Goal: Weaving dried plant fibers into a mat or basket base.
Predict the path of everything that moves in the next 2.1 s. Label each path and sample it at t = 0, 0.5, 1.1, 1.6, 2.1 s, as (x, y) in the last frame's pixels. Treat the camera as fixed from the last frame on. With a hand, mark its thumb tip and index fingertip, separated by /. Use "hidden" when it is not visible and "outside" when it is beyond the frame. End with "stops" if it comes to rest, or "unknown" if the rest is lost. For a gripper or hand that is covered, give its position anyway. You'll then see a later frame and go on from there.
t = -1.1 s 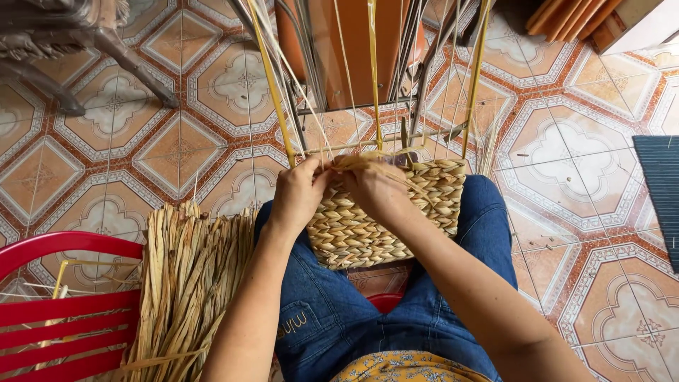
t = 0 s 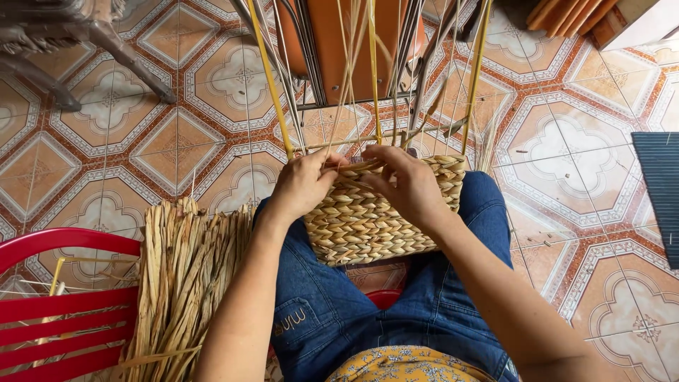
left hand: (335, 169)/(340, 164) (314, 172)/(310, 162) (348, 178)/(350, 173) (338, 159)/(337, 157) (357, 163)/(359, 158)
right hand: (367, 176)/(368, 156) (399, 171)/(405, 161) (381, 169)/(383, 164) (361, 154)/(356, 151) (380, 165)/(386, 153)

